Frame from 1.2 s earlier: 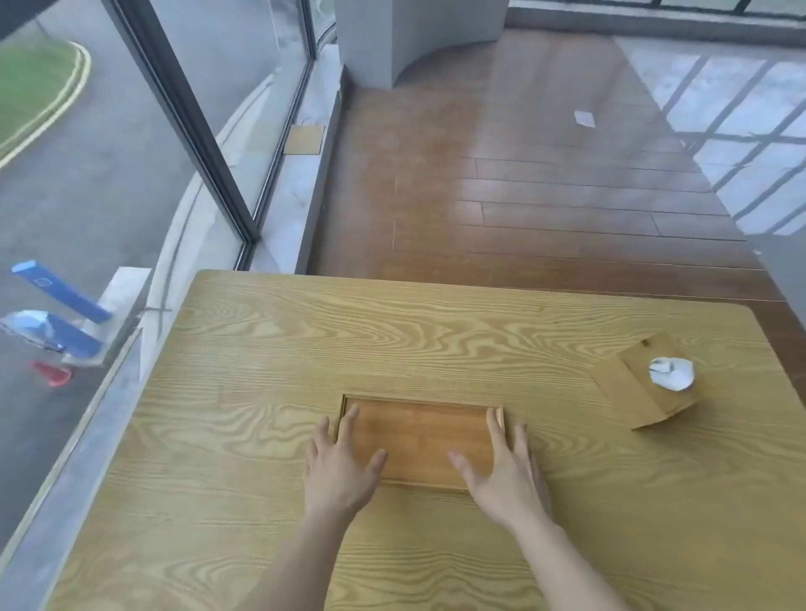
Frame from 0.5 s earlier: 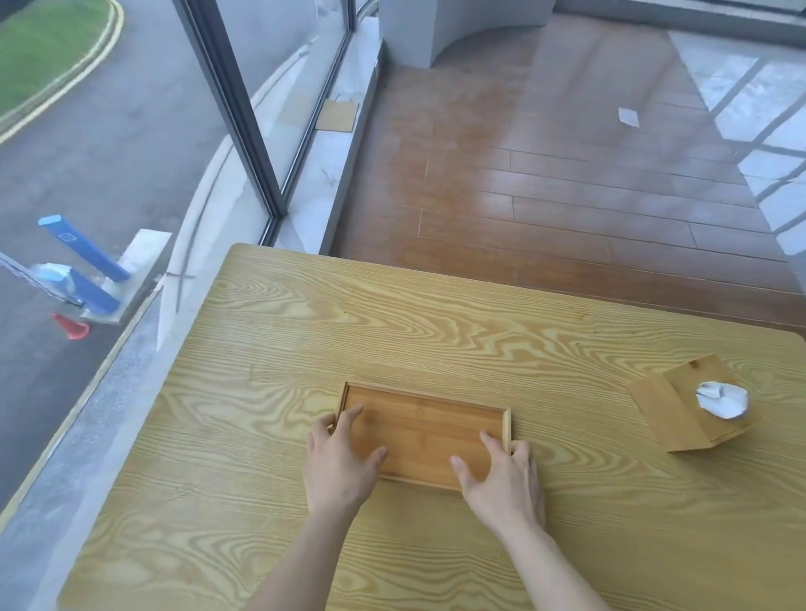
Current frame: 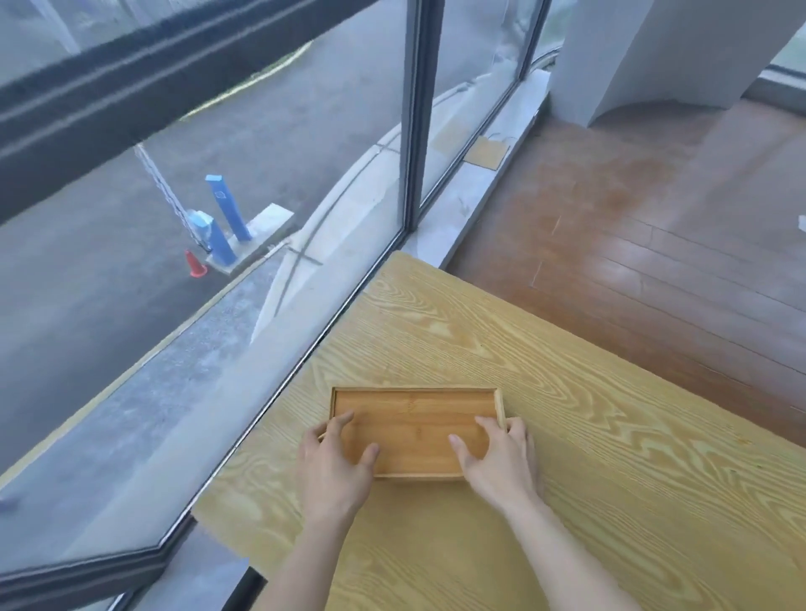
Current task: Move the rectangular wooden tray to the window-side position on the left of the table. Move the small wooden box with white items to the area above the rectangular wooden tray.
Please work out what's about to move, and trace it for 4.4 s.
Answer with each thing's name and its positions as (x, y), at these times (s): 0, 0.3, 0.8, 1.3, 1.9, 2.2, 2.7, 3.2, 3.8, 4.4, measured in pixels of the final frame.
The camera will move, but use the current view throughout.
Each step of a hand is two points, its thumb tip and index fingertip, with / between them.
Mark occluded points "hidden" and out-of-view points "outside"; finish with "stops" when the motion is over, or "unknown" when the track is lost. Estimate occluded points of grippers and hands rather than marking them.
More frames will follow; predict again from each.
rectangular wooden tray: (417, 432) (343, 413) (316, 402) (324, 396) (327, 395) (325, 394) (336, 380) stops
left hand: (375, 446)/(351, 413) (308, 452)/(287, 435) (303, 451)/(283, 443) (335, 449)/(307, 407) (333, 445)/(308, 400) (335, 437)/(311, 395) (409, 382)/(390, 332) (627, 461)/(608, 390) outside outside
right hand: (454, 434)/(478, 416) (374, 380)/(397, 369) (328, 353)/(347, 342) (345, 416)/(353, 369) (348, 414)/(354, 368) (349, 412)/(360, 365) (441, 399)/(473, 359) (656, 504)/(695, 466) outside outside

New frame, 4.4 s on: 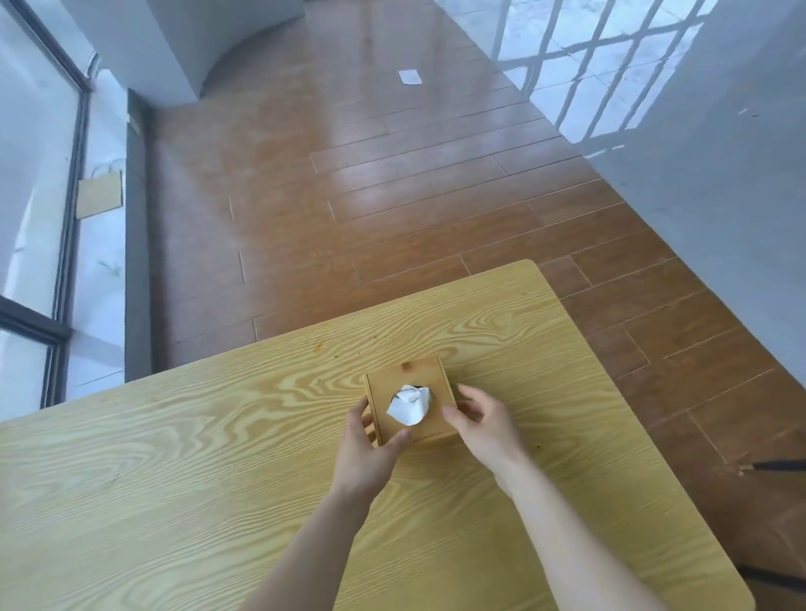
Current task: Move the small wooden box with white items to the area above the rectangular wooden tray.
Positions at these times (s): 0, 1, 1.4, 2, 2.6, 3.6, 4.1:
small wooden box with white tissue: (411, 402) (214, 426) outside outside outside outside outside
left hand: (410, 433)/(367, 396) (154, 486)/(137, 429) outside outside outside outside outside
right hand: (444, 409)/(452, 390) (224, 442)/(255, 415) outside outside outside outside outside

